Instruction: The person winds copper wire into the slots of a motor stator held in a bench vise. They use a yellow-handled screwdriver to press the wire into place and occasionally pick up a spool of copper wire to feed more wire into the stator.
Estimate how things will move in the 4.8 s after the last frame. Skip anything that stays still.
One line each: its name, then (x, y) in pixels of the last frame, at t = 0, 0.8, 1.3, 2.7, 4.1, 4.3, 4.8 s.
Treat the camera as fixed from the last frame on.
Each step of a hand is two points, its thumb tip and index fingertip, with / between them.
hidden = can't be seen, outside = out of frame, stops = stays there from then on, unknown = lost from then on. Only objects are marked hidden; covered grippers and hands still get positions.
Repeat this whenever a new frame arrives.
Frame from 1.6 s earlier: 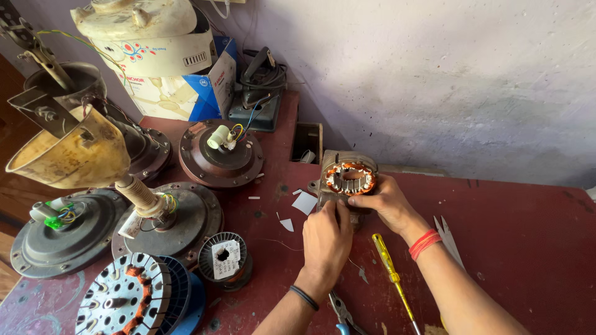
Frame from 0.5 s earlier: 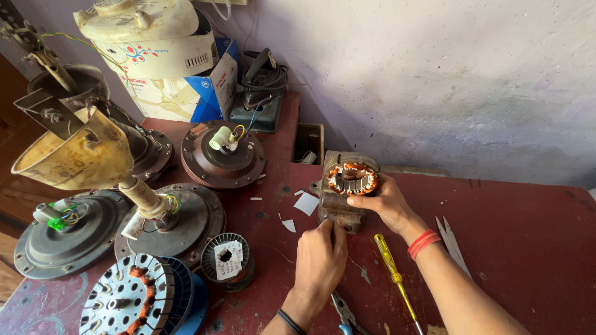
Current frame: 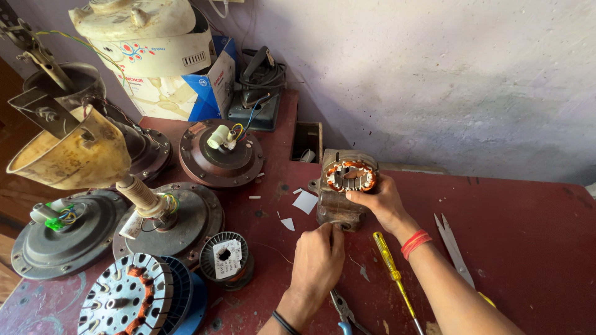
thin strand of copper wire: (333, 223) (332, 218) (326, 246) (333, 278) (344, 197) (341, 193) (336, 190)
left hand: (337, 225)/(336, 244) (335, 219)/(335, 227) (323, 259)/(325, 255) (339, 277)/(328, 279) (343, 193)/(349, 209) (342, 190)/(346, 208) (340, 185)/(342, 205)
right hand: (349, 196)/(347, 178) (347, 196)/(346, 183) (350, 196)/(347, 182) (351, 195)/(348, 183) (361, 204)/(367, 198) (373, 193)/(382, 166) (355, 198)/(348, 178)

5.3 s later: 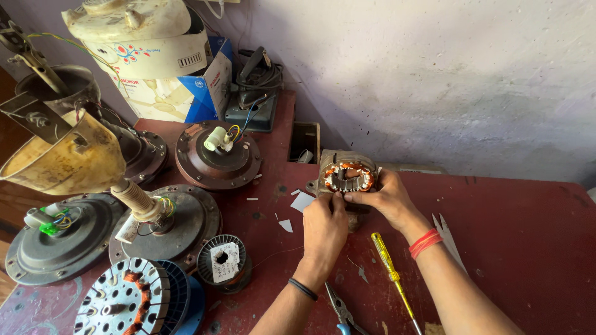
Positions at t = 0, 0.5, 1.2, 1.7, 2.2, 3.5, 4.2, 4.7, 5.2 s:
thin strand of copper wire: (334, 194) (335, 193) (333, 195) (335, 197) (335, 203) (331, 198) (326, 206) (319, 218) (310, 293)
left hand: (338, 191)/(340, 206) (339, 191)/(342, 211) (337, 193)/(338, 214) (340, 195)/(340, 213) (338, 203)/(340, 221) (335, 197)/(336, 207) (328, 209)/(332, 215) (323, 222)/(322, 233) (314, 308)/(297, 309)
right hand: (350, 197)/(348, 177) (352, 194)/(349, 177) (348, 199)/(348, 180) (347, 197)/(342, 179) (346, 201)/(343, 179) (352, 193)/(345, 188) (345, 197)/(343, 185) (347, 197)/(342, 184) (349, 205)/(346, 189)

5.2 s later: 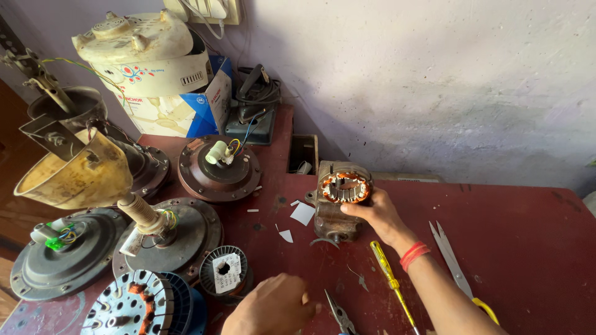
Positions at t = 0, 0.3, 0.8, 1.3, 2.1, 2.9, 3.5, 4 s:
thin strand of copper wire: (310, 296) (317, 272) (333, 226) (334, 203) (325, 199) (331, 204) stops
left hand: (314, 309)/(297, 312) (315, 274)/(314, 278) (326, 233)/(325, 243) (328, 200)/(335, 205) (330, 197)/(322, 203) (332, 205)/(337, 212) (335, 202)/(335, 213) (332, 208)/(334, 218)
right hand: (345, 210)/(342, 195) (380, 212)/(384, 203) (340, 223)/(341, 217) (350, 208)/(358, 203) (355, 201)/(347, 192) (343, 206)/(341, 187) stops

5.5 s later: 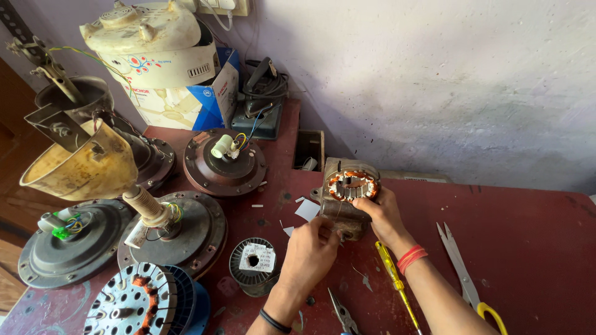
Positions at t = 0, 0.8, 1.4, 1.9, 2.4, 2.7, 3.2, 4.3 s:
thin strand of copper wire: (333, 224) (303, 275) (350, 222) (340, 243) (346, 226) (339, 239) (337, 231) (327, 238)
left hand: (338, 231)/(331, 226) (296, 316)/(297, 286) (347, 222)/(337, 224) (338, 243)/(338, 246) (345, 231)/(334, 233) (336, 250)/(336, 252) (333, 235)/(329, 239) (322, 239)/(320, 224)
right hand: (356, 200)/(351, 188) (356, 202)/(351, 193) (353, 204)/(350, 189) (362, 205)/(359, 190) (357, 202)/(352, 188) (374, 192)/(374, 173) (347, 230)/(338, 213) (344, 228)/(345, 222)

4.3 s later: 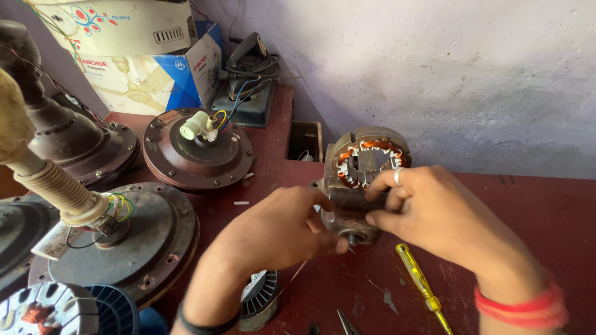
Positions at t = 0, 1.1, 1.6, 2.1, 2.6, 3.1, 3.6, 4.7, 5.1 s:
spool of copper wire with white label: (253, 298) (322, 201) (258, 115) (279, 194) (246, 134) (280, 168) (253, 150) (261, 141) (247, 128)
thin strand of copper wire: (346, 236) (322, 244) (329, 201) (389, 167) (357, 192) (333, 222) (419, 163) (411, 199) (409, 227)
left hand: (342, 237)/(335, 214) (338, 203)/(311, 162) (187, 92)/(227, 88) (230, 126)/(295, 125) (175, 106)/(227, 92) (217, 111)/(299, 111) (203, 115)/(229, 118) (206, 110)/(246, 109) (176, 112)/(224, 103)
right hand: (371, 220)/(372, 212) (321, 253)/(334, 158) (330, 218)/(327, 197) (396, 170)/(391, 167) (356, 242)/(351, 171) (341, 220)/(338, 218) (431, 152)/(421, 177) (465, 145)/(456, 189) (383, 272)/(357, 174)

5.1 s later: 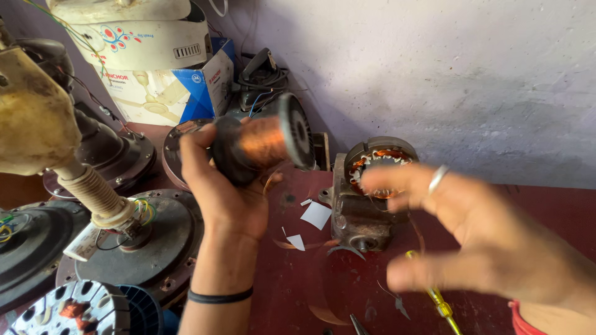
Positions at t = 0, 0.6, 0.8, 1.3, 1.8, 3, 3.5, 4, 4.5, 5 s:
spool of copper wire with white label: (264, 141) (285, 164) (283, 155) (266, 217) stops
thin strand of copper wire: (416, 234) (383, 161) (415, 224) (397, 222) (407, 197) (390, 223) (380, 258) (393, 234) (378, 212) (377, 206)
left hand: (201, 127)/(243, 118) (213, 128)/(282, 112) (233, 123)/(261, 110) (294, 200)/(260, 185) (389, 225)/(361, 238) (382, 227)/(370, 232) (372, 246)/(371, 247) (394, 248)/(373, 262) (377, 208)/(384, 239) (360, 202)/(364, 225)
right hand: (393, 276)/(367, 184) (390, 158)/(381, 180) (502, 128)/(476, 148) (433, 252)/(401, 197) (420, 174)/(427, 176) (405, 214)/(412, 156) (424, 195)/(439, 188) (387, 224)/(373, 202) (389, 218)/(374, 204) (391, 211)/(389, 200)

